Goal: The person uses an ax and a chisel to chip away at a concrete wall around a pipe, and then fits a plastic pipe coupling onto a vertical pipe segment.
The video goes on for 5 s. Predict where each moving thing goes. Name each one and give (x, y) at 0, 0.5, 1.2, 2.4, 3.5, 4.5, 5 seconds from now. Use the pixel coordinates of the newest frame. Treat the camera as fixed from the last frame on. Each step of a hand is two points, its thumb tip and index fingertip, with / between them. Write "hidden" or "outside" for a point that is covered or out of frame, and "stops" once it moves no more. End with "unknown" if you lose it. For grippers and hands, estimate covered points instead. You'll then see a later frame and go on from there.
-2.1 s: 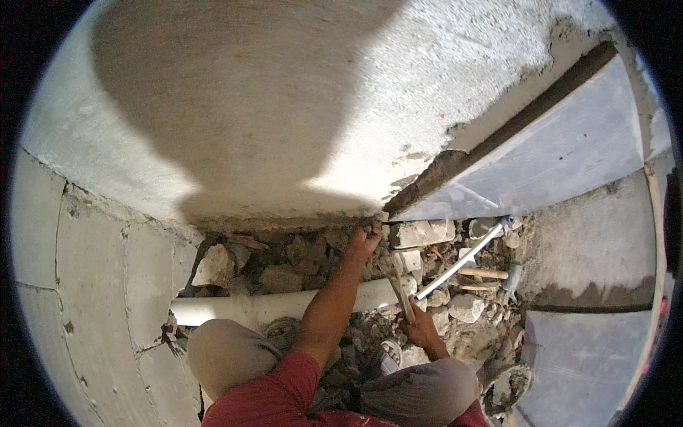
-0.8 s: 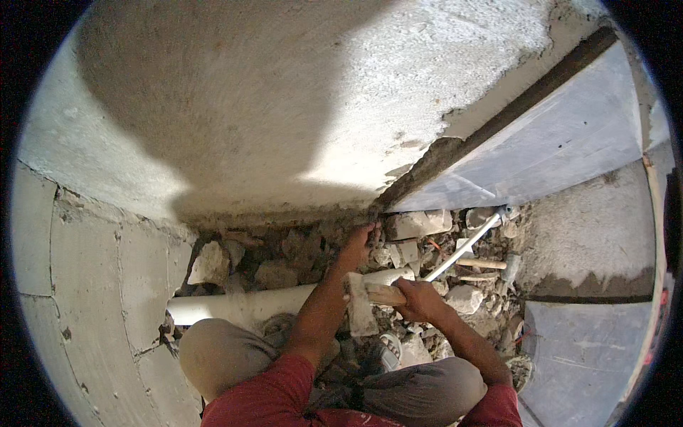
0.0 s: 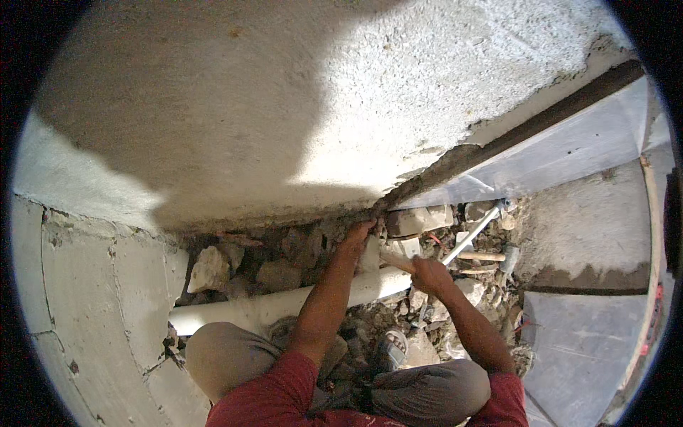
small axe with wooden handle: (388, 257) (377, 257) (392, 280) (404, 253) (422, 291) (463, 284) (446, 283)
metal chisel: (377, 220) (374, 219) (379, 225) (393, 219) (377, 229) (381, 228) (374, 223)
left hand: (374, 219)/(378, 220) (371, 221)/(374, 221) (379, 217)/(385, 222) (389, 221)/(394, 226) (379, 233)/(381, 239) (374, 220)/(381, 222) (364, 214)/(372, 214)
right hand: (413, 278)/(416, 267) (409, 281)/(414, 268) (415, 281)/(416, 270) (431, 276)/(432, 265) (419, 311)/(426, 300) (426, 289)/(427, 283) (419, 283)/(422, 276)

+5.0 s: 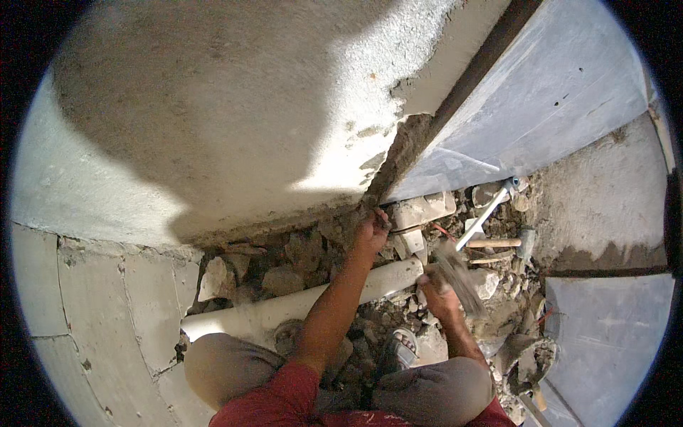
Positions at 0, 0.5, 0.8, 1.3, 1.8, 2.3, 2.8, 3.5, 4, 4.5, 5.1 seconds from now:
small axe with wooden handle: (452, 278) (457, 274) (452, 268) (486, 276) (485, 284) (463, 280) (476, 281) (485, 287) (459, 308) (397, 241) (396, 254)
metal chisel: (378, 219) (397, 229) (391, 230) (391, 228) (399, 222) (403, 217) (389, 226) (384, 221) (377, 220) (372, 211) (366, 217)
left hand: (367, 211)/(374, 210) (392, 220)/(398, 222) (384, 221)/(391, 224) (382, 220)/(389, 221) (385, 209)/(391, 210) (391, 206)/(397, 206) (381, 217)/(387, 219) (373, 211)/(379, 213) (370, 209)/(372, 210) (364, 204)/(370, 204) (361, 205)/(365, 207)
right hand: (422, 278)/(427, 271) (435, 270)/(437, 260) (427, 283)/(431, 280) (449, 288)/(454, 284) (432, 273)/(437, 273) (428, 273)/(434, 272) (437, 281)/(440, 272) (439, 278)/(441, 277) (417, 275)/(418, 262) (403, 267)/(403, 261) (400, 274)/(402, 263)

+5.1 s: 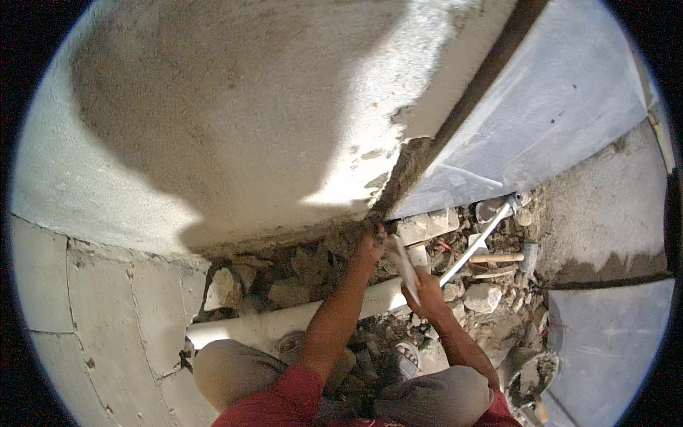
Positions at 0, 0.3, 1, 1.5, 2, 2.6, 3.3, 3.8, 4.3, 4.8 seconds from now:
small axe with wooden handle: (406, 269) (394, 254) (467, 331) (400, 249) (383, 259) (459, 328) (436, 286) (441, 301) (467, 314) (477, 322)
metal chisel: (377, 233) (378, 226) (408, 232) (385, 221) (368, 229) (404, 232) (394, 227) (375, 241) stops
left hand: (373, 221)/(376, 223) (377, 217)/(380, 219) (401, 221)/(406, 221) (383, 214)/(388, 214) (364, 211)/(368, 215) (397, 223)/(403, 224) (388, 218)/(389, 218) (376, 245)/(375, 245) (370, 253)/(361, 248) (362, 266)/(361, 256)
right hand: (408, 288)/(411, 278) (407, 279)/(412, 271) (431, 286)/(435, 279) (412, 276)/(412, 272) (398, 284)/(401, 268) (424, 290)/(427, 286) (426, 316)/(431, 309) (428, 330)/(433, 323) (462, 339)/(474, 334) (529, 322)/(535, 310)

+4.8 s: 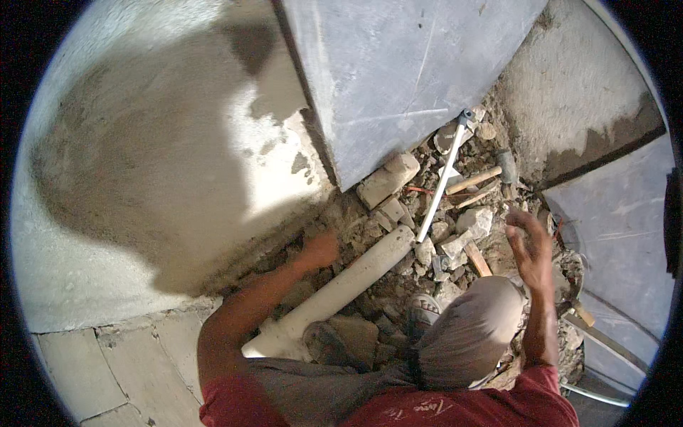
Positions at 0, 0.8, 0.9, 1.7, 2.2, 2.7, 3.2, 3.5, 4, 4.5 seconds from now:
metal chisel: (338, 218) (336, 216) (330, 212) (330, 228) (323, 222) (328, 226) (328, 221) hidden hidden hidden
left hand: (339, 246)/(335, 237) (326, 231)/(325, 232) (325, 230)/(323, 228) (322, 244)/(325, 241) (319, 240)/(318, 240) (321, 235)/(320, 236) (326, 237)/(326, 235) (338, 232)/(336, 231) (337, 231)/(338, 228) (339, 227)/(340, 227)
right hand: (510, 231)/(513, 216) (461, 317)/(459, 302) (452, 320)/(450, 305) (464, 324)/(459, 310) (471, 326)/(463, 312) (470, 325)/(459, 308) (468, 331)/(456, 304) (461, 336)/(448, 307) (461, 333)/(447, 306) (460, 325)/(445, 304)

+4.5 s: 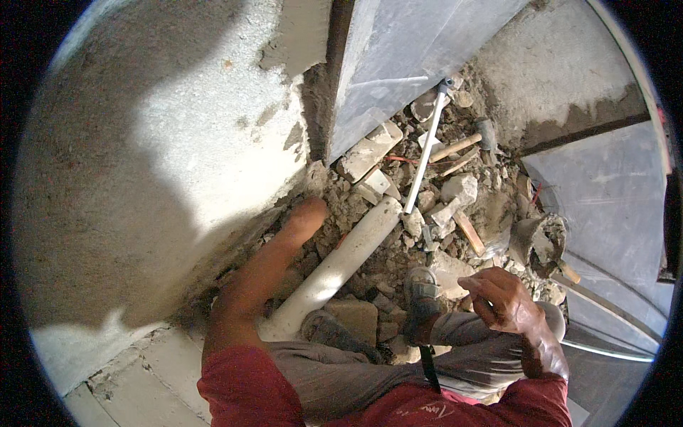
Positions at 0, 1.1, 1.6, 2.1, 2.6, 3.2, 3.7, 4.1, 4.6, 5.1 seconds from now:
small axe with wooden handle: (459, 221) (459, 221) (459, 221) (459, 221) (455, 217) (469, 227) (440, 225) (409, 224) (391, 219) (380, 190)
metal chisel: hidden hidden (317, 208) (324, 202) (330, 197) (328, 182) (340, 187) (336, 184) (339, 183) (347, 173)
left hand: (317, 206)/(318, 206) (329, 208)/(327, 208) (311, 224)/(308, 225) (313, 221)/(308, 222) (333, 210)/(335, 212) (328, 188)/(334, 191) (329, 180)/(336, 178) (330, 179)/(337, 178) (333, 174)/(341, 174) (336, 169)/(340, 168)
right hand: (481, 298)/(468, 280) (481, 297)/(468, 279) (479, 305)/(465, 285) (526, 257)/(521, 239) (463, 236)/(470, 216) (466, 247)/(470, 232) (435, 246)/(429, 229) (411, 245)/(408, 225) (397, 236)/(395, 217) (393, 213)/(393, 199)

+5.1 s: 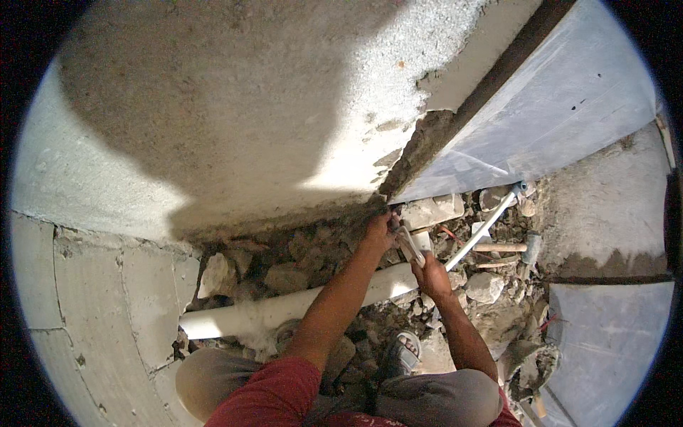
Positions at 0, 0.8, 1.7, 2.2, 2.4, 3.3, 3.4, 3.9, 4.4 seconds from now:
small axe with wooden handle: (412, 249) (419, 263) (418, 279) (409, 280) (390, 316) (422, 325) (380, 239) (381, 245) (421, 286)
metal chisel: (392, 218) (396, 222) (378, 226) (375, 222) (363, 224) (376, 214) (368, 205) (365, 212) (381, 213)
left hand: (384, 209)/(387, 210) (396, 222)/(396, 215) (376, 220)/(378, 218) (371, 216)/(376, 216) (362, 216)/(368, 216) (365, 209)/(370, 209) (373, 210)/(378, 211) (374, 211)/(377, 211) (371, 208)/(373, 204)
right hand: (414, 274)/(420, 262) (412, 270)/(420, 261) (411, 298)/(420, 286) (404, 293)/(414, 279) (392, 310)/(394, 283) (395, 287)/(399, 271) (400, 268)/(406, 255) (399, 270)/(405, 257) (402, 273)/(408, 267)

